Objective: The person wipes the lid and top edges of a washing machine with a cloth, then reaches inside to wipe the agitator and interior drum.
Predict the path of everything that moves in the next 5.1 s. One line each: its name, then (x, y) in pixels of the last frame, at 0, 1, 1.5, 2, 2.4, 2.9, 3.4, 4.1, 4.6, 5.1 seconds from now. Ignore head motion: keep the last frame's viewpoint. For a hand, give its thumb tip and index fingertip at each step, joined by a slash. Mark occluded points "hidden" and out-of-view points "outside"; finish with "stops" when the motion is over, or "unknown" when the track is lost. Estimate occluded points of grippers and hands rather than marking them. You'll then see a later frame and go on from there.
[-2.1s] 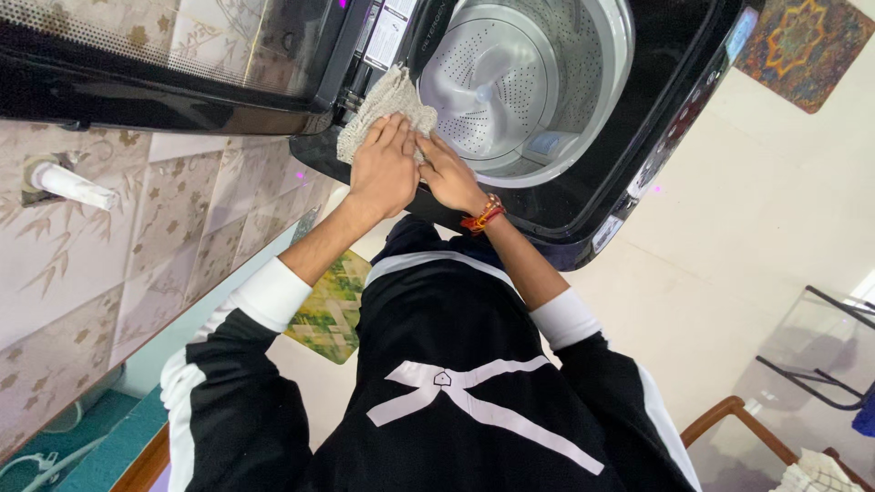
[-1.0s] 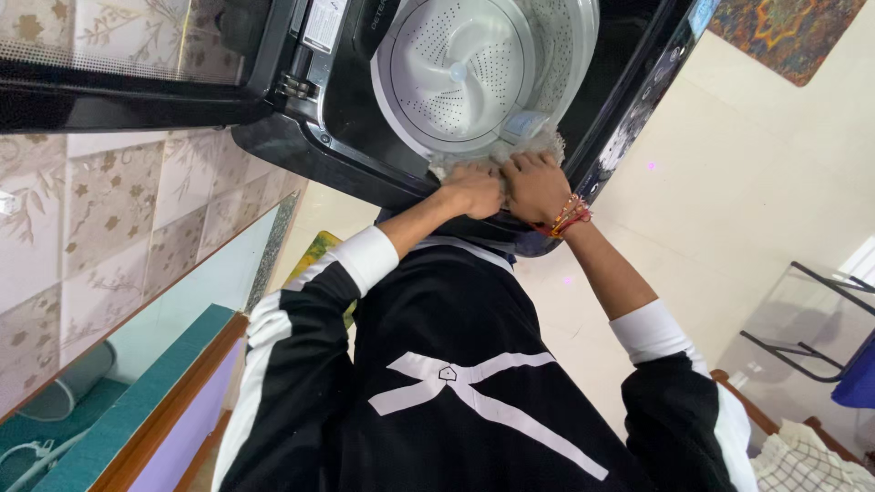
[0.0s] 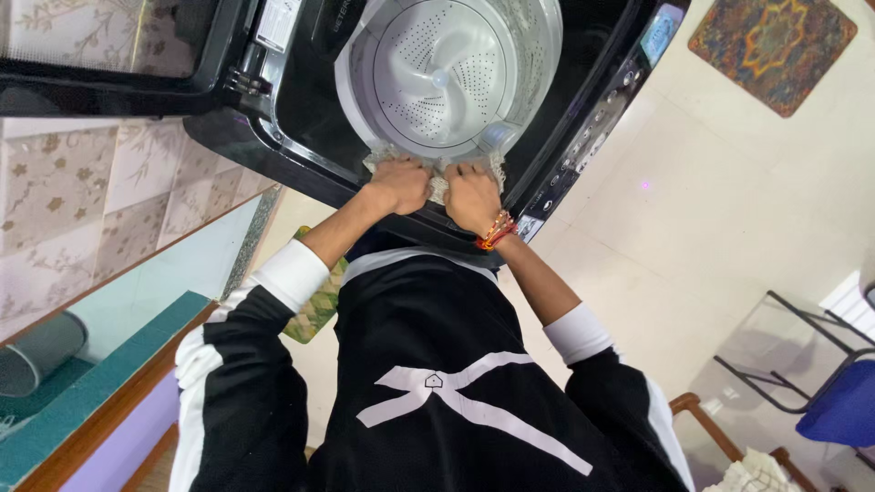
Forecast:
beige woven cloth: (436, 171) (309, 49) (300, 24) outside (295, 19) (292, 29) outside outside (291, 19) outside
left hand: (428, 188)/(431, 172) (313, 116)/(308, 68) (319, 100)/(300, 53) (333, 32)/outside (319, 102)/(301, 47) (326, 119)/(301, 57) (353, 26)/outside outside (334, 120)/(303, 43) outside
right hand: (447, 192)/(449, 176) (339, 111)/(342, 73) (332, 86)/(339, 33) outside (309, 69)/(321, 45) (307, 75)/(318, 55) outside outside (306, 64)/(315, 47) outside

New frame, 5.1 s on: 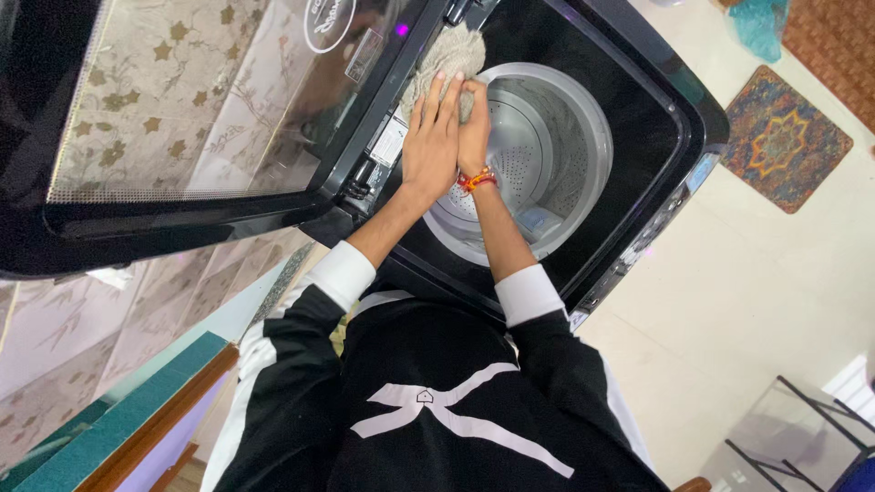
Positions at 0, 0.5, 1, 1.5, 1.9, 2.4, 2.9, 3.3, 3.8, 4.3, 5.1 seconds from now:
beige woven cloth: (448, 63) (403, 155) (359, 195) (308, 195) (296, 190) (292, 186) (298, 220) (192, 183) (317, 139) (303, 165) (243, 106)
left hand: (448, 133)/(451, 89) (426, 225)/(408, 152) (368, 215)/(302, 150) (295, 240)/(250, 238) (304, 248)/(283, 242) (290, 236)/(262, 230) (291, 249)/(268, 246) (212, 247)/(165, 253) (311, 206)/(284, 173) (337, 239)/(312, 208) (349, 189)/(274, 156)
right hand: (450, 98)/(462, 87) (420, 191)/(414, 160) (391, 193)/(357, 152) (352, 165)/(361, 153) (290, 176)/(315, 144) (312, 179)/(308, 153) (308, 218)/(291, 207) (215, 184)/(188, 165) (340, 155)/(323, 106) (346, 159)/(333, 139) (283, 109)/(279, 93)

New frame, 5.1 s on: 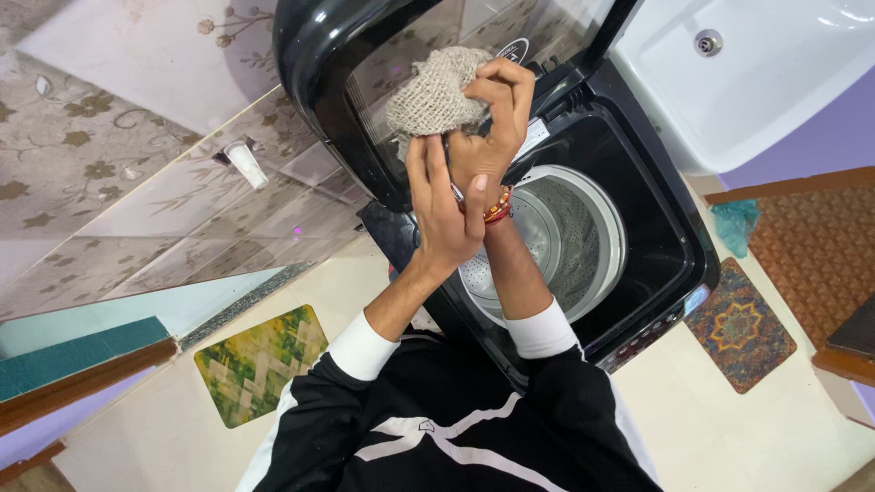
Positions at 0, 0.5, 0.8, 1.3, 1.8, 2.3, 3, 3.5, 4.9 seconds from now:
beige woven cloth: (437, 93) (487, 180) (508, 216) (500, 181) (464, 132) (458, 122) (492, 110) (445, 100) (586, 22)
left hand: (476, 180)/(433, 135) (479, 200)/(470, 161) (490, 224)/(488, 198) (451, 197)/(460, 184) (428, 177)/(424, 164) (448, 197)/(416, 138) (508, 172)/(491, 133) (466, 180)/(411, 137) (591, 94)/(583, 26)
right hand: (457, 108)/(474, 92) (478, 188)/(508, 183) (511, 239)/(515, 212) (527, 164)/(555, 160) (473, 123)/(483, 132) (443, 136)/(462, 123) (493, 122)/(510, 115) (415, 129)/(435, 95) (548, 55)/(559, 34)

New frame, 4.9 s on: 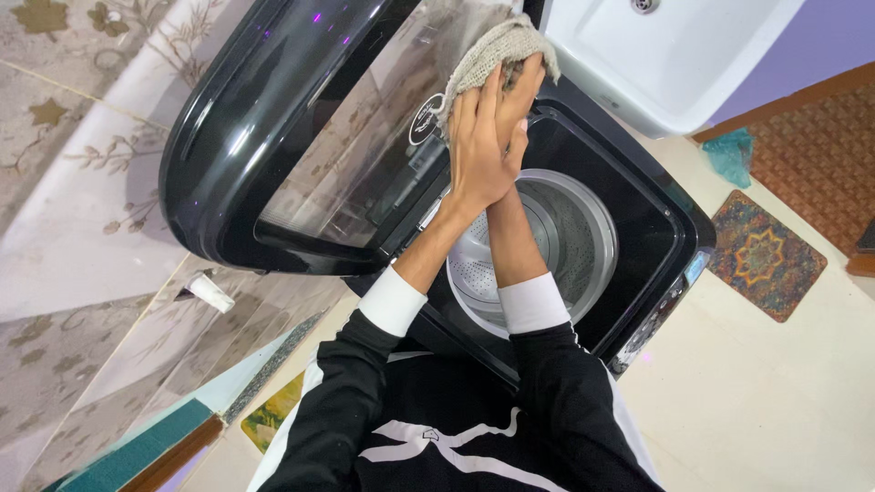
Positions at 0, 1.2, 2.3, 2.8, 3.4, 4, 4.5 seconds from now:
beige woven cloth: (495, 57) (411, 170) (431, 149) (485, 258) (542, 296) (544, 270) (568, 264)
left hand: (522, 123)/(492, 64) (443, 227)/(392, 191) (449, 200)/(421, 160) (483, 269)/(481, 229) (549, 306)/(557, 278) (524, 278)/(528, 252) (547, 273)/(547, 249)
right hand: (470, 96)/(474, 73) (398, 186)/(405, 163) (434, 154)/(444, 140) (492, 254)/(485, 230) (545, 307)/(548, 281) (560, 273)/(562, 270) (590, 274)/(592, 275)

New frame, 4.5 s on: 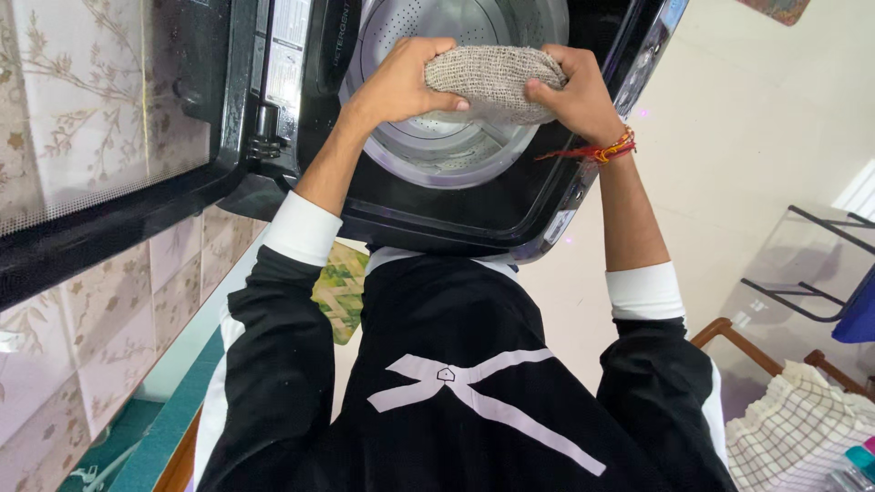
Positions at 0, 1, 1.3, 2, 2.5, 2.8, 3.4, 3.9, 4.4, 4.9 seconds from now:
beige woven cloth: (492, 82) (517, 125) (485, 56) (480, 99) (497, 92) (489, 76) (508, 76) (489, 86) (461, 134) (462, 164)
left hand: (466, 109)/(456, 72) (480, 106)/(458, 87) (431, 78)/(435, 56) (435, 114)/(432, 73) (442, 87)/(426, 77) (414, 55)/(407, 54) (484, 81)/(486, 31) (475, 115)/(474, 76) (433, 141)/(438, 128) (464, 182)/(459, 165)
right hand: (526, 85)/(531, 84) (608, 123)/(619, 98) (533, 108)/(535, 49) (517, 115)/(521, 88) (566, 86)/(578, 80) (560, 68)/(569, 69) (529, 90)/(533, 64) (508, 87)/(516, 63) (481, 132)/(466, 119) (471, 151)/(476, 145)

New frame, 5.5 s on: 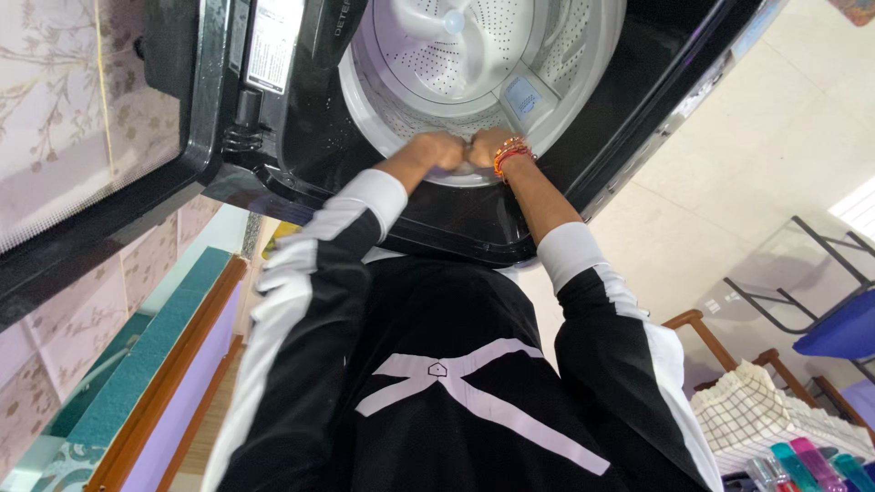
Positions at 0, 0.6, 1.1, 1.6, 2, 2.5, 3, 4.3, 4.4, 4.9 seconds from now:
beige woven cloth: (466, 153) (450, 152) (420, 161) (455, 151) (453, 151) (429, 162) (468, 156) (434, 150) (457, 149) hidden
left hand: (452, 159)/(449, 157) (437, 163)/(437, 159) (412, 155)/(409, 138) (443, 170)/(442, 169) (449, 171)/(448, 170) (413, 169)/(426, 145) (460, 162)/(458, 161) (421, 167)/(420, 158) (436, 179)/(440, 161) (372, 96)/(370, 70)
right hand: (467, 153)/(476, 147) (452, 161)/(463, 146) (416, 170)/(420, 154) (455, 171)/(470, 150) (453, 157)/(455, 141) (438, 180)/(434, 148) (466, 160)/(478, 144) (440, 156)/(440, 134) (465, 170)/(466, 150) (366, 93)/(374, 60)

